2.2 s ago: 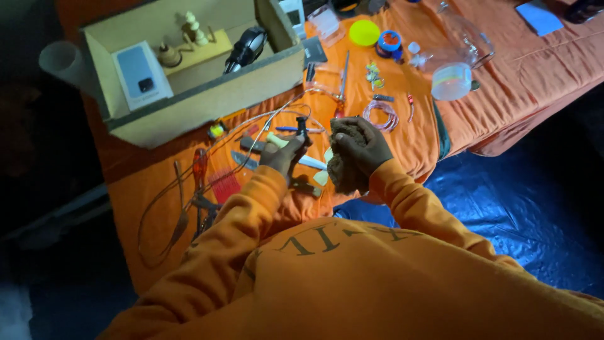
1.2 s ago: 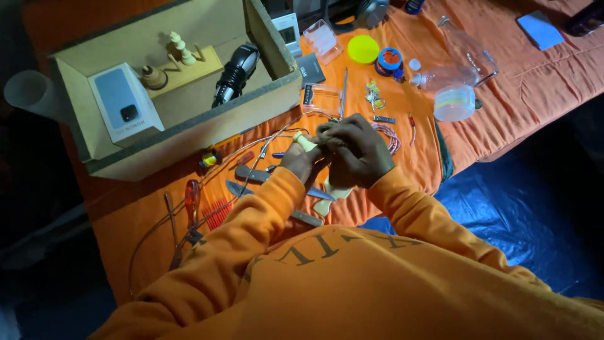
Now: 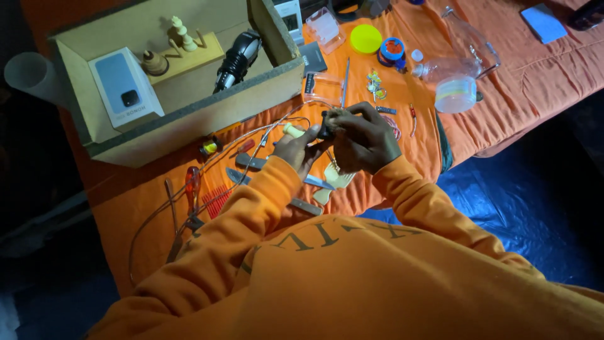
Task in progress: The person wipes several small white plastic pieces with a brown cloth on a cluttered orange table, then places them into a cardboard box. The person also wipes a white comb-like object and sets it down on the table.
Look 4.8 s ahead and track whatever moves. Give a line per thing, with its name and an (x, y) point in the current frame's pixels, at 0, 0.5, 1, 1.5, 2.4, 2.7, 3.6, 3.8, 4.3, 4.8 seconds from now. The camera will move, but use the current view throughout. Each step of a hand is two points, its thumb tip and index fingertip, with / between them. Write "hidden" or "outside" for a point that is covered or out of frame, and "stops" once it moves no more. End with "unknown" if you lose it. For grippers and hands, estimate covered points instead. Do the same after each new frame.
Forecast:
brown cloth: (345, 151) (345, 156) (330, 185) (326, 176) (325, 172) (327, 167) (331, 173) stops
black chess piece: (326, 126) (324, 129) (320, 128) (268, 100) (173, 50) (179, 53) (177, 47) (176, 51) stops
cream chess rook: (293, 131) (293, 134) (288, 137) (267, 126) (144, 30) (154, 34) (150, 12) (153, 18) hidden hidden
left hand: (314, 126)/(304, 130) (319, 132)/(303, 132) (306, 133)/(294, 130) (296, 134)/(271, 124) (164, 39)/(146, 27) (163, 44)/(154, 32) (154, 19)/(152, 11) (165, 25)/(153, 3) (188, 46)/(184, 41) (182, 50)/(182, 46)
right hand: (336, 131)/(331, 122) (340, 132)/(336, 121) (322, 144)/(326, 134) (306, 150)/(310, 135) (314, 144)/(316, 138) (316, 138)/(319, 134) (323, 144)/(323, 140) stops

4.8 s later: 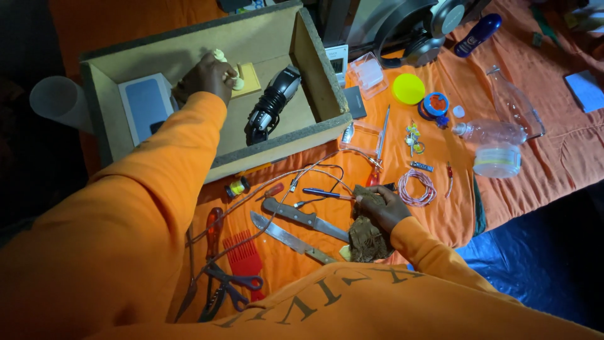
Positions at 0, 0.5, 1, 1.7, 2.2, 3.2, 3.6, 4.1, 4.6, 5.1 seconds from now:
brown cloth: (368, 232) (371, 234) (370, 233) (374, 235) (371, 222) (389, 241) (391, 237) (393, 239) (402, 238) (390, 252)
left hand: (227, 82)/(228, 79) (216, 86)/(215, 85) (217, 87)/(219, 80) (230, 72)/(227, 69) (333, 168)/(326, 168) (401, 208)/(387, 206) (377, 203)/(370, 209) (369, 208)/(365, 215) (384, 215)/(372, 210) (390, 218)/(379, 216)
right hand: (361, 200)/(361, 197) (364, 201)/(363, 197) (365, 200)/(363, 196) (363, 205)/(367, 195) (388, 191)/(388, 198) (396, 229)/(400, 226) (403, 239)/(407, 219) (390, 248)/(400, 218) (390, 243)/(400, 213) (389, 248)/(392, 209)

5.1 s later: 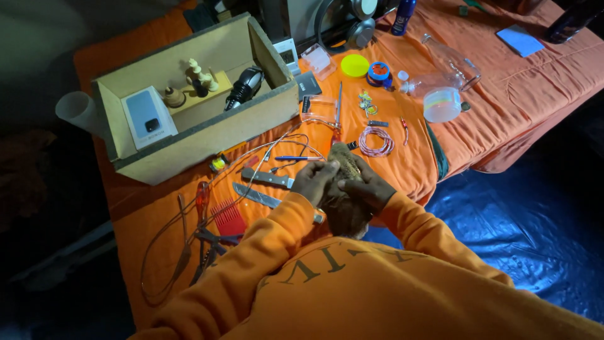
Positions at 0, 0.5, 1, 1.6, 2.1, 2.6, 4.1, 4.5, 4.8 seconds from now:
brown cloth: (345, 194) (346, 188) (342, 182) (347, 187) (386, 179) (398, 188) (337, 156) (339, 151) (327, 150)
cream afro comb: (322, 205) (322, 205) (322, 205) (322, 205) (322, 205) (340, 187) (338, 144) (331, 160) (330, 140)
left hand: (339, 165)/(333, 169) (334, 160)/(328, 166) (327, 160)/(320, 158) (337, 172)/(330, 163) (276, 166)/(286, 172) (333, 198)/(323, 187) (327, 160)/(327, 155) (327, 170)/(326, 162) (321, 165)/(323, 160)
right hand: (338, 184)/(338, 156) (350, 167)/(345, 175) (332, 171)/(339, 152) (328, 172)/(334, 160) (389, 143)/(381, 149) (406, 155)/(398, 158) (338, 172)/(331, 158) (336, 158)/(335, 149) (329, 170)/(316, 156)

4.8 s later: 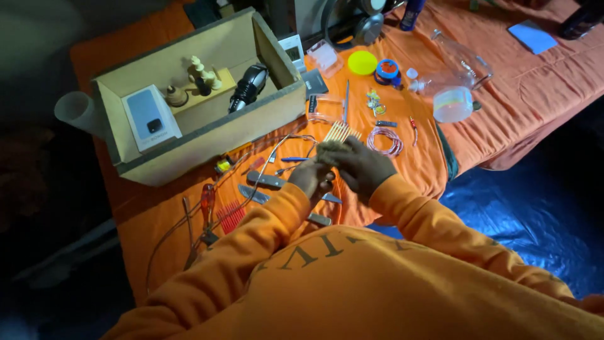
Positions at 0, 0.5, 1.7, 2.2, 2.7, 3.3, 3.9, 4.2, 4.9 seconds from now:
brown cloth: (332, 151) (333, 143) (328, 146) (352, 125) (364, 162) (345, 163) (337, 141) (319, 155) (360, 139)
cream afro comb: (335, 140) (327, 142) (336, 134) (336, 155) (335, 154) (321, 147) (327, 159) (332, 142) (329, 153)
left hand: (325, 164)/(327, 158) (323, 165)/(328, 156) (313, 157)/(320, 154) (322, 173)/(327, 167) (321, 172)/(322, 163) (316, 168)/(316, 156) (321, 173)/(326, 164) (316, 169)/(319, 161) (318, 170)/(314, 162)
right hand: (334, 172)/(321, 157) (331, 156)/(320, 137) (330, 165)/(318, 144) (346, 137)/(338, 124) (349, 137)/(350, 126) (339, 166)/(330, 150) (332, 154)/(332, 144) (319, 168)/(314, 155) (349, 133)/(343, 122)

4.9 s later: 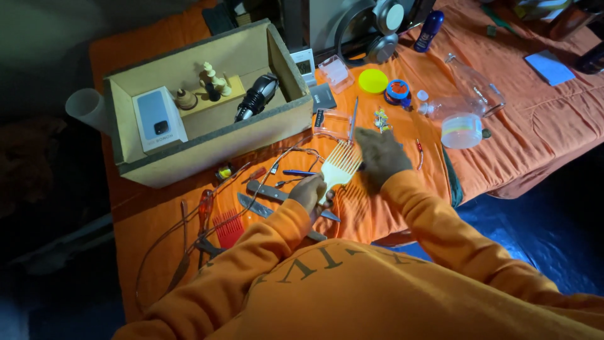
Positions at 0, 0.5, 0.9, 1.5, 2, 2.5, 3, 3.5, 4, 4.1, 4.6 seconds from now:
brown cloth: (370, 156) (331, 165) (384, 164) (336, 183) (332, 168) (342, 155) (329, 175) (344, 173) (382, 170) (380, 176) (354, 214)
cream afro comb: (339, 167) (341, 150) (344, 162) (337, 155) (338, 151) (332, 167) (333, 153) (331, 180) (342, 166) (344, 174) (329, 166)
left hand: (325, 183)/(322, 174) (328, 182)/(330, 174) (329, 179)/(334, 166) (330, 184)/(336, 173) (326, 178)/(332, 168) (323, 174)/(327, 166) (320, 170)/(322, 161) (329, 180)/(331, 173) (320, 175)/(325, 161) (320, 174)/(325, 161) (331, 173)/(319, 153)
right hand: (360, 149)/(354, 137) (334, 187)/(321, 165) (393, 130)/(389, 131) (343, 185)/(334, 172) (342, 179)/(330, 162) (343, 171)/(333, 154) (340, 185)/(334, 176) (344, 175)/(334, 158) (370, 141)/(377, 130) (360, 152)/(367, 139) (334, 177)/(339, 167)

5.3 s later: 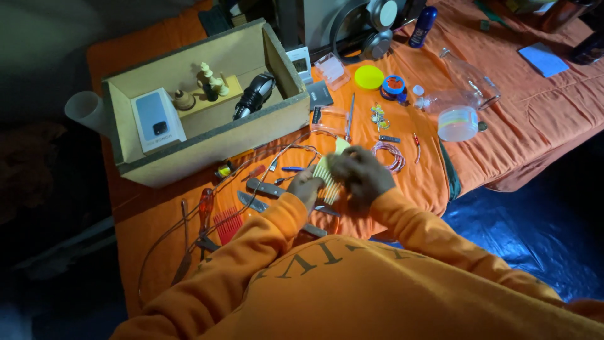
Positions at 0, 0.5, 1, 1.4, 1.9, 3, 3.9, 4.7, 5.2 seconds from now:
brown cloth: (347, 178) (347, 147) (365, 165) (343, 160) (325, 166) (353, 190) (349, 194) (342, 149) (341, 159)
cream afro comb: (328, 172) (335, 178) (325, 166) (323, 170) (322, 161) (316, 163) (320, 164) (331, 179) (327, 183)
left hand: (329, 185)/(329, 169) (325, 189)/(331, 172) (319, 169)/(312, 160) (315, 171)/(311, 157) (325, 171)/(321, 157) (309, 169)/(306, 159) (326, 176)/(320, 165) (334, 189)/(330, 179) (325, 187)/(324, 182)
right hand: (345, 168)/(340, 160) (348, 153)/(336, 139) (357, 137)/(358, 130) (339, 162)/(337, 154) (326, 173)/(319, 159) (344, 177)/(341, 164) (342, 179)/(335, 166) (339, 154)/(334, 144) (339, 162)/(341, 159)

